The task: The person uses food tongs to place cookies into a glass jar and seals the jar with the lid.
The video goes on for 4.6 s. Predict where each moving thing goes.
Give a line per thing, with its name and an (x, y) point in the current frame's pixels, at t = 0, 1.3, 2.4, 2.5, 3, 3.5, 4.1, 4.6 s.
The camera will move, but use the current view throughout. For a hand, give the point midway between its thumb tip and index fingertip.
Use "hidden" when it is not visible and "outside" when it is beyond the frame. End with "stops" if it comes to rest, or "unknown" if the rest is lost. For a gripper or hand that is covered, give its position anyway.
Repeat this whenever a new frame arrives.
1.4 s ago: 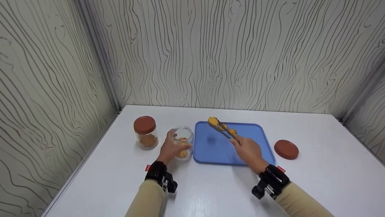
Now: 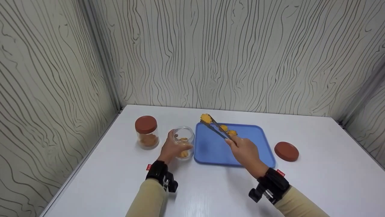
metal food tongs: (218, 130) (201, 135) (213, 138) (214, 138) (224, 139) (232, 139) (240, 142) (244, 144)
small orange cookie: (206, 118) (188, 125) hidden hidden hidden hidden hidden hidden
right hand: (231, 146) (215, 148) (227, 151) (229, 152) (237, 152) (245, 153) (251, 156) (255, 159)

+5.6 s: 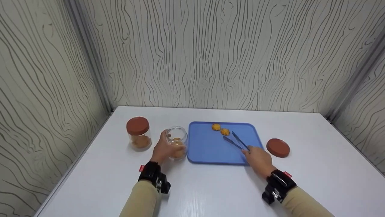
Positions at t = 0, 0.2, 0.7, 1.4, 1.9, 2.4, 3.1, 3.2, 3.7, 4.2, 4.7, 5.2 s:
metal food tongs: (238, 142) (237, 141) (235, 138) (234, 137) (236, 136) (235, 136) (231, 134) (230, 135) (228, 132) (227, 131) (215, 131) (203, 134)
small orange cookie: (225, 132) (225, 132) (225, 132) (225, 131) (227, 129) (225, 128) (219, 127) (218, 127) (215, 123) (213, 122) (201, 122) (188, 125)
right hand: (249, 157) (248, 156) (246, 153) (244, 153) (247, 151) (246, 151) (243, 149) (242, 148) (241, 146) (240, 145) (229, 146) (218, 147)

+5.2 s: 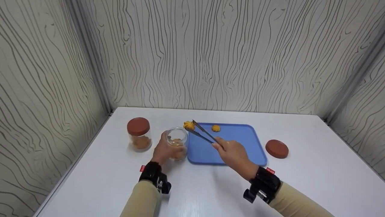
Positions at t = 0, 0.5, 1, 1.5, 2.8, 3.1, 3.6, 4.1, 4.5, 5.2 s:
metal food tongs: (203, 134) (197, 137) (194, 137) (192, 137) (211, 138) (217, 139) (226, 141) (227, 141) (225, 139) (223, 135)
small orange cookie: (189, 125) (182, 129) (179, 130) (177, 130) hidden hidden hidden hidden hidden hidden
right hand: (218, 148) (211, 149) (208, 150) (206, 150) (226, 151) (231, 153) (238, 155) (239, 156) (237, 154) (233, 150)

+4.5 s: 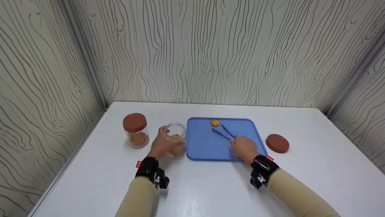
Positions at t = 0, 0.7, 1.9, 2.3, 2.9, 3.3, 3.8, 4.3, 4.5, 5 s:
metal food tongs: (225, 134) (223, 130) (225, 128) (228, 126) (229, 126) (230, 126) (232, 126) (235, 124) stops
small orange cookie: (215, 122) (215, 122) (219, 122) (221, 121) (222, 120) (223, 120) (225, 119) (227, 117) stops
right hand: (237, 149) (233, 145) (235, 143) (239, 141) (241, 141) (241, 141) (243, 141) (246, 139) stops

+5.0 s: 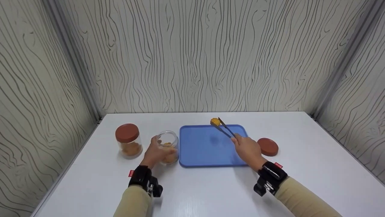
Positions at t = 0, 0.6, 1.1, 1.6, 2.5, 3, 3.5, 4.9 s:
metal food tongs: (226, 130) (225, 130) (224, 131) (219, 131) (209, 133) (204, 135) (201, 136) (186, 139)
small orange cookie: (215, 122) (214, 122) (212, 122) (208, 122) (196, 124) (192, 126) (188, 127) (172, 132)
right hand: (237, 143) (238, 143) (237, 144) (233, 144) (223, 147) (219, 148) (216, 149) (202, 151)

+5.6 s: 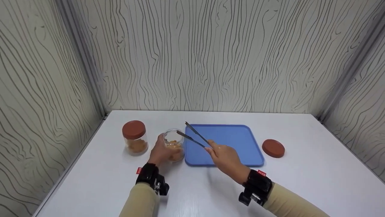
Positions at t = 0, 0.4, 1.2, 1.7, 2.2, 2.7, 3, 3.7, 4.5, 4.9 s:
metal food tongs: (196, 137) (208, 136) (221, 137) (228, 136) (237, 140) (243, 142) (245, 144) (250, 149) (255, 155) (256, 156)
right hand: (212, 150) (222, 151) (236, 152) (242, 152) (251, 155) (257, 158) (259, 160) (265, 164) (268, 171) (272, 173)

